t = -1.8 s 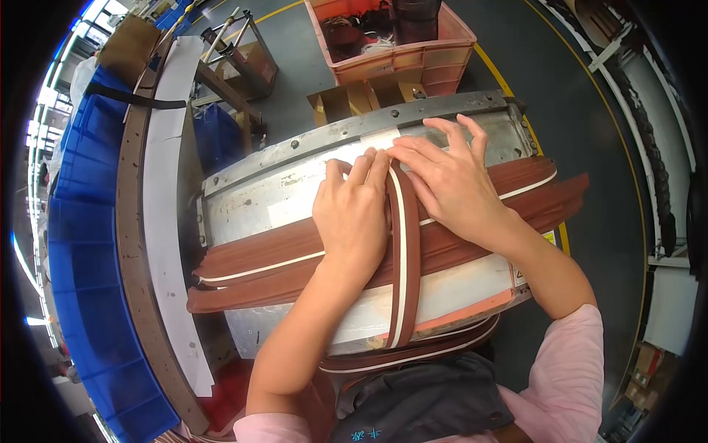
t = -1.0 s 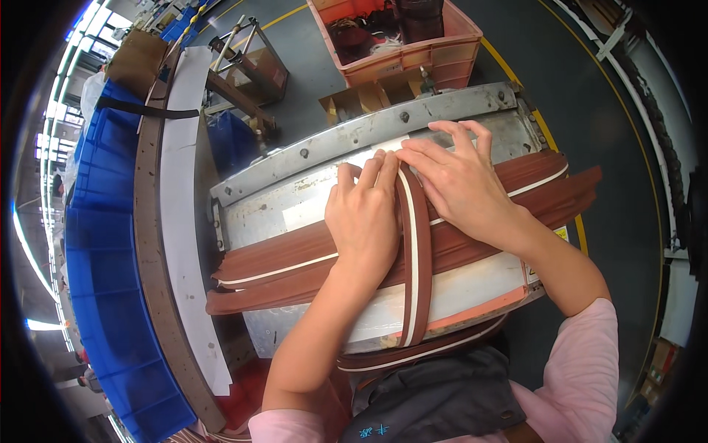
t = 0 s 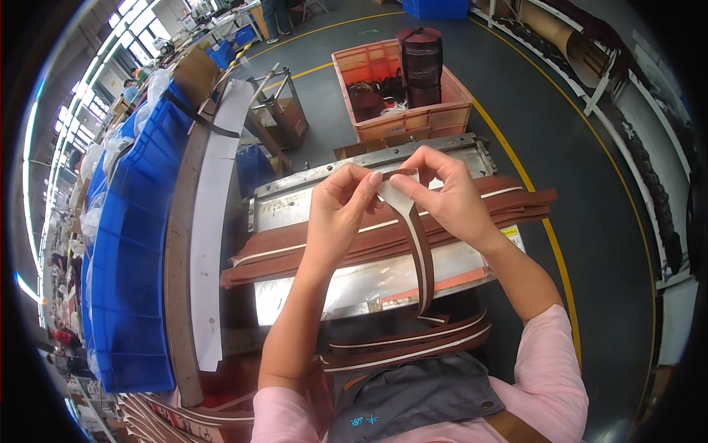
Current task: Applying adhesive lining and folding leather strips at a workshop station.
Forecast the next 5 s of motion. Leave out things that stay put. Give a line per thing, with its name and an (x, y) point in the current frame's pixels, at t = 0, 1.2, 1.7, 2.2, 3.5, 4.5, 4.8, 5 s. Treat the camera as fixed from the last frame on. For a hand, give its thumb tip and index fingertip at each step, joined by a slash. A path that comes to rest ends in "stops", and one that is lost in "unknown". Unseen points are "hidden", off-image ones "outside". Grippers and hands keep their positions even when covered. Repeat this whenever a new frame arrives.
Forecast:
brown leather strip with white lining: (426, 293) (360, 358) (398, 348) stops
brown leather strip with white lining: (385, 224) (385, 224) (343, 239) (348, 232) (419, 288) (402, 283) (392, 287) (410, 290)
left hand: (377, 177)/(382, 186) (265, 369)/(264, 368) (332, 254)/(323, 241) (333, 256)/(323, 237) (388, 219)/(387, 196) (383, 210)/(402, 184) (371, 216)/(381, 189) (379, 211)/(385, 189)
right hand: (393, 177)/(399, 182) (460, 340)/(455, 334) (386, 243)/(378, 228) (385, 237)/(387, 219) (403, 185)/(383, 168) (401, 143)/(409, 150) (429, 109)/(439, 141) (407, 176)/(389, 162)

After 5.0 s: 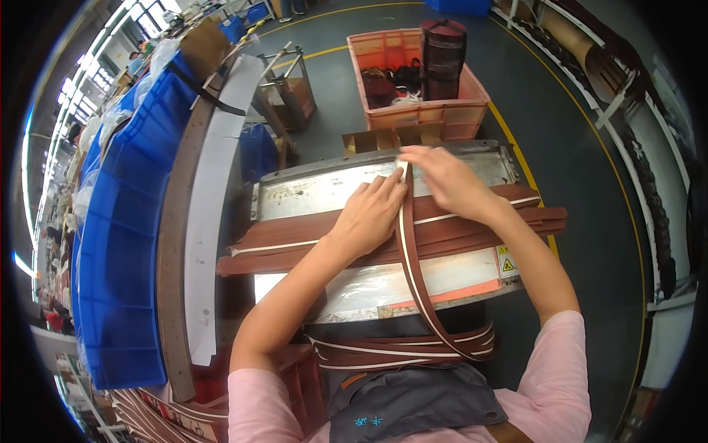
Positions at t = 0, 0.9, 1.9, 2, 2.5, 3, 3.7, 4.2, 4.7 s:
brown leather strip with white lining: (420, 297) (451, 291) (449, 282) (446, 283) (449, 284) (445, 285) (451, 297) (448, 286) (450, 278)
left hand: (393, 209)/(402, 187) (395, 195)/(407, 172) (397, 200)/(406, 175) (393, 203)/(404, 174) (393, 203)/(405, 174) (390, 204)/(404, 175) (402, 212)/(419, 186) (411, 217)/(418, 188) (411, 218)/(418, 191)
right hand: (427, 175)/(409, 159) (424, 189)/(415, 170) (424, 192)/(414, 172) (424, 190)/(414, 172) (428, 191)/(419, 174) (430, 194)/(419, 174) (434, 162)/(425, 150) (422, 178)/(414, 172) (421, 181)/(410, 176)

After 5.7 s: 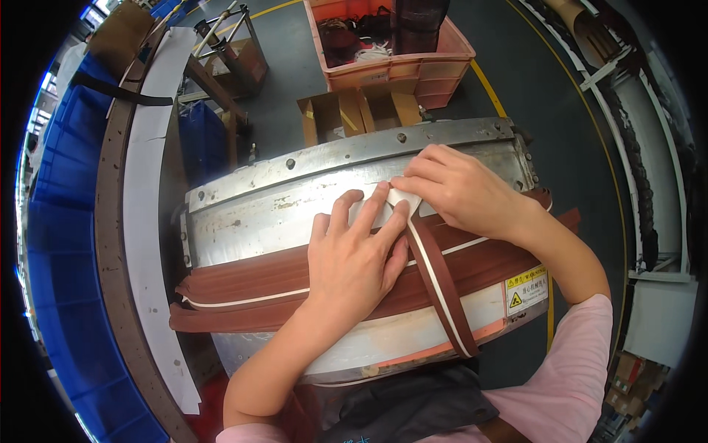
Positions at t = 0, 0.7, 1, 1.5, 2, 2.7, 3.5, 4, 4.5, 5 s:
brown leather strip with white lining: (447, 308) (438, 307) (440, 308) (477, 314) (473, 377) (470, 383) (457, 407) (394, 349) (385, 377) (388, 369)
brown leather strip with white lining: (409, 264) (409, 264) (409, 264) (409, 264) (409, 264) (409, 264) (409, 264) (409, 264) (409, 264) (354, 262)
left hand: (397, 241)/(404, 207) (394, 248)/(407, 207) (397, 250)/(409, 217) (388, 225)/(415, 203) (382, 264)/(388, 260) (363, 306)/(371, 304) (337, 375)/(337, 376) (282, 366)/(277, 365) (369, 388)/(355, 369) unknown
right hand: (427, 195)/(402, 181) (455, 179)/(439, 166) (441, 193)/(419, 180) (413, 180)/(419, 180) (418, 247)/(426, 233) (393, 302)/(397, 291) (398, 387)/(384, 354) (465, 350)/(466, 342) (427, 334)/(421, 326) (369, 286)/(362, 254)

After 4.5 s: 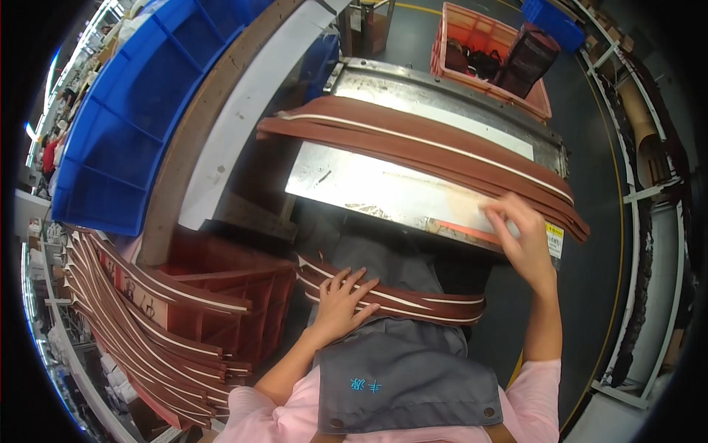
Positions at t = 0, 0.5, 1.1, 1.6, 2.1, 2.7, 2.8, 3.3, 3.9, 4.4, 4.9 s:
brown leather strip with white lining: (431, 143) (461, 151) (565, 206) (466, 235) (483, 225) (527, 231) (529, 230) (523, 208) (524, 192) (523, 198) (524, 206)
left hand: (378, 304)/(377, 277) (523, 423)/(544, 401) (459, 147)/(503, 111) (462, 149)/(490, 127) (468, 147)/(485, 130) (477, 131)/(491, 124) (478, 132)/(492, 124) (475, 135)/(493, 123) stops
right hand: (488, 223)/(487, 212) (454, 178)/(460, 154) (557, 232)/(592, 221) (505, 164)/(498, 151) (495, 131)/(485, 115) (504, 140)/(501, 123) (504, 139)/(503, 124) (500, 142)/(501, 122) (504, 146)/(502, 126) (503, 149)/(500, 125) (511, 144)/(509, 122)

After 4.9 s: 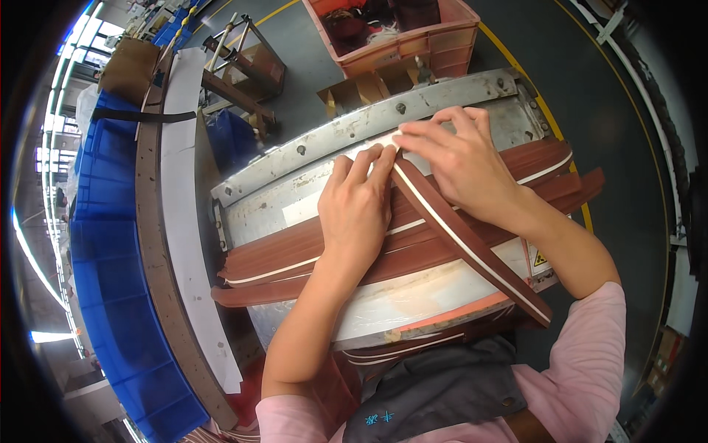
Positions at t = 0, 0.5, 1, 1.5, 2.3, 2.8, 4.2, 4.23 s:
brown leather strip with white lining: (481, 260) (493, 272) (513, 259) (516, 260) (526, 263) (478, 338) (422, 343) (422, 343)
brown leather strip with white lining: (407, 226) (407, 226) (407, 226) (407, 226) (407, 226) (407, 226) (314, 381) (313, 404)
left hand: (380, 183)/(391, 148) (376, 176)/(372, 143) (388, 164)/(390, 171) (391, 164)/(392, 170) (381, 156)/(395, 148) (289, 350)/(289, 338) (154, 279)/(118, 268) (132, 267)/(91, 261)
right hand: (432, 155)/(408, 132) (408, 149)/(421, 150) (399, 157)/(404, 154) (400, 147)/(401, 154) (402, 126)/(409, 135) (461, 381)/(441, 340) (456, 410)/(465, 419) (454, 431)/(462, 432)

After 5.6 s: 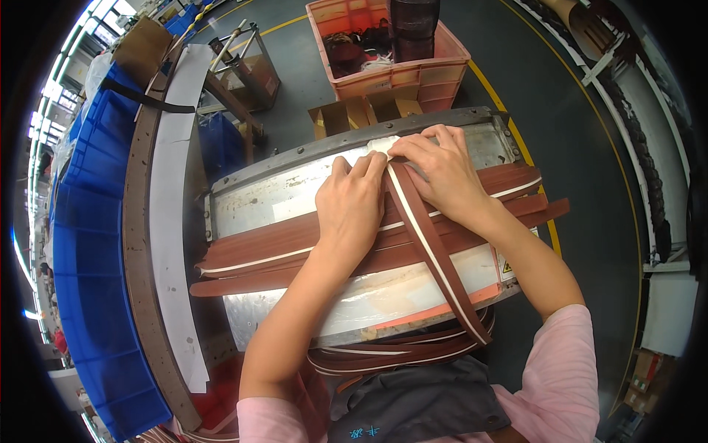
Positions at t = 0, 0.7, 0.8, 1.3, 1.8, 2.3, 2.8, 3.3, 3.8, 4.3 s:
brown leather strip with white lining: (445, 282) (449, 271) (447, 270) (437, 259) (436, 255) (440, 263) (437, 261) (438, 271) stops
right hand: (405, 165)/(395, 150) (414, 161)/(403, 146) (412, 162)/(403, 147) (418, 168)/(402, 151) (416, 170)/(399, 152) (414, 169)/(398, 152) (416, 170)/(400, 152) (420, 169)/(400, 152) (423, 160)/(412, 145) (417, 169)/(404, 157)

